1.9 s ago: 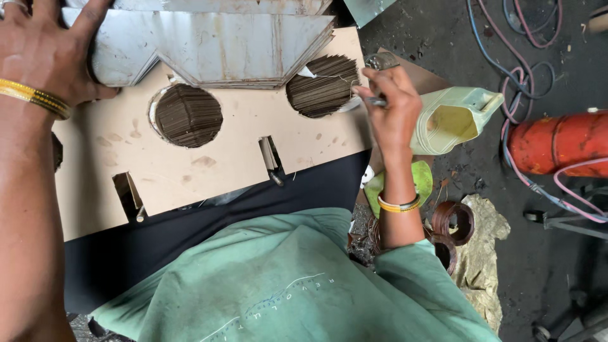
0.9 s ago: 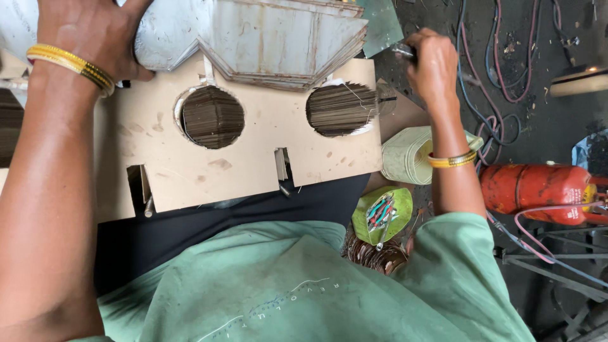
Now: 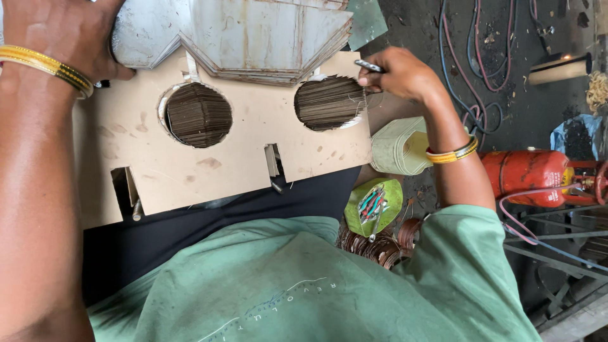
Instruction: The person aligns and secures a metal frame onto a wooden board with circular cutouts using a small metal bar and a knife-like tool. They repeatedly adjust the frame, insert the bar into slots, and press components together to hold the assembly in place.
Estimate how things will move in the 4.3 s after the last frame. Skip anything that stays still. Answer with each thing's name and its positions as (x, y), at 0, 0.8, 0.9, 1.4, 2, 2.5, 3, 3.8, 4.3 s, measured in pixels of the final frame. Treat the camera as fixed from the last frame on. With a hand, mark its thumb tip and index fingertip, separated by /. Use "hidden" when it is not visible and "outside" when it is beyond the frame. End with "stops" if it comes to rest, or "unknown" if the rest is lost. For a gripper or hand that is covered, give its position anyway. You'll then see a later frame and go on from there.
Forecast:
small metal knife: (372, 66) (382, 114) (377, 108) (268, 128) outside outside (119, 63) (192, 145) (192, 145)
left hand: (120, 73)/(111, 7) (143, 73)/(127, 16) unknown
right hand: (363, 81)/(369, 79) (370, 104)/(380, 114) (360, 100)/(368, 107) (258, 103)/(251, 89) outside outside (60, 12)/(102, 72) unknown

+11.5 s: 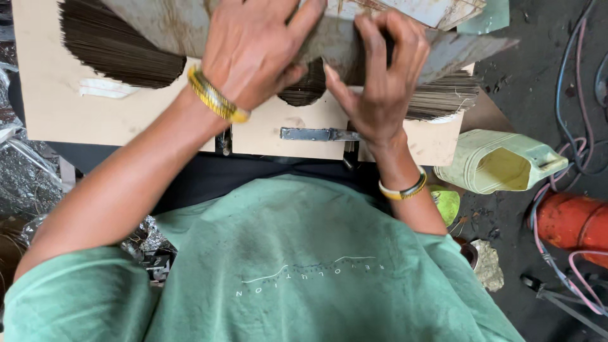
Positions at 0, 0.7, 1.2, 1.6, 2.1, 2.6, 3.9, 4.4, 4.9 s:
small metal knife: (328, 135) (328, 135) (343, 133) (404, 130) hidden hidden (397, 143) stops
single notched steel sheet: (328, 43) (287, 119) (278, 122) (273, 122) (276, 126) (268, 147) (268, 61) (316, 53) (366, 46)
left hand: (303, 77)/(313, 21) (280, 120)/(285, 110) (265, 121)/(271, 110) (261, 117)/(269, 110) (261, 118)/(270, 112) (247, 138)/(256, 132) (232, 92)/(217, 82) (305, 66)/(293, 56) (360, 50)/(347, 45)
right hand: (330, 72)/(362, 28) (315, 129)/(331, 117) (327, 155)/(319, 134) (391, 154)/(385, 132) (368, 135)/(385, 120) (358, 155)/(379, 149) (460, 60)/(463, 60) (473, 87)/(477, 77) (461, 92)/(472, 86)

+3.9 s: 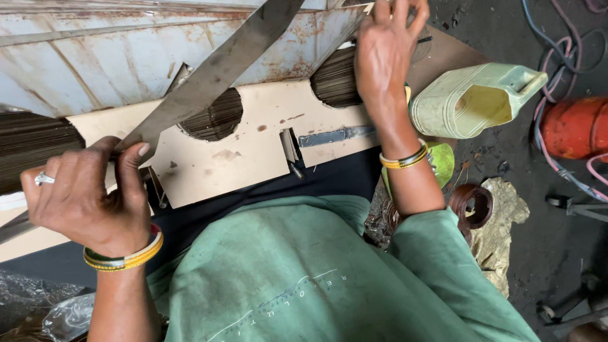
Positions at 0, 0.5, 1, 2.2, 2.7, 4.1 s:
single notched steel sheet: (163, 116) (197, 97) (243, 71) (264, 68) (258, 75) (223, 74)
left hand: (137, 162)/(117, 159) (191, 113)/(173, 110) (238, 78)/(221, 79) (257, 73)/(240, 66) (251, 79)/(235, 73) (216, 72)/(222, 61)
right hand: (371, 30)/(374, 29) (394, 53)/(396, 40) (387, 61)/(395, 51) (384, 66)/(394, 56) (381, 66)/(391, 56) (408, 45)/(396, 36)

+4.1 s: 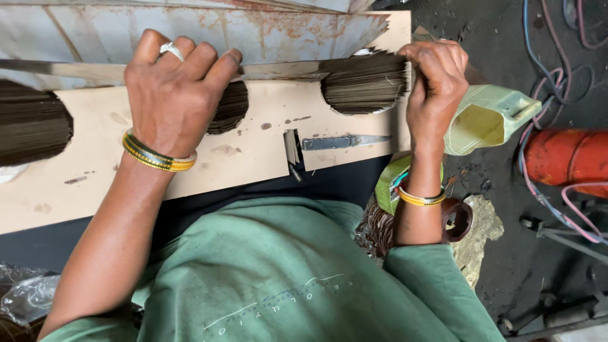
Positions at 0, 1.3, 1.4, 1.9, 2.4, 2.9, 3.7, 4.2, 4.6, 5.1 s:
single notched steel sheet: (228, 71) (200, 79) (202, 77) (213, 79) (217, 84) (215, 82) (196, 76) (192, 80) (193, 81) (198, 82)
left hand: (222, 70)/(230, 59) (167, 73)/(171, 68) (170, 72)/(172, 66) (171, 64)/(169, 43) (171, 64)/(170, 38) (173, 70)/(176, 53) (162, 77)/(165, 80) (159, 83)/(142, 88) (134, 83)/(134, 92) (135, 88)/(120, 96)
right hand: (419, 65)/(408, 55) (421, 66)/(411, 55) (421, 65)/(411, 55) (421, 61)/(412, 58) (422, 62)/(412, 56) (417, 59)/(407, 58) (379, 63)/(383, 56) (327, 63)/(325, 63) (319, 68)/(318, 69) (297, 69)/(298, 69)

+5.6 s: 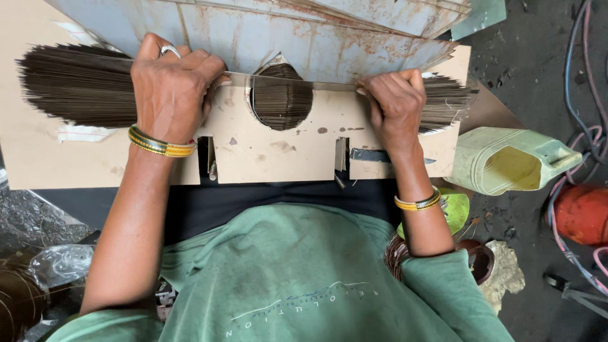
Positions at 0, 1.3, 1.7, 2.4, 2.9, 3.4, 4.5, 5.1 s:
bundle of notched steel sheets: hidden (284, 30) (284, 28) (282, 32) (288, 161) (281, 168) (288, 173) (281, 182)
left hand: (219, 76)/(208, 83) (234, 29)/outside (235, 31)/outside (242, 32)/outside (220, 166)/(225, 139) (254, 212)/(274, 133) (257, 211)/(297, 164) (242, 222)/(287, 184)
right hand: (361, 88)/(364, 86) (343, 55)/(354, 1) (325, 58)/outside (322, 46)/(336, 12) (381, 175)/(398, 147) (332, 183)/(332, 157) (400, 161)/(399, 151) (404, 166)/(407, 152)

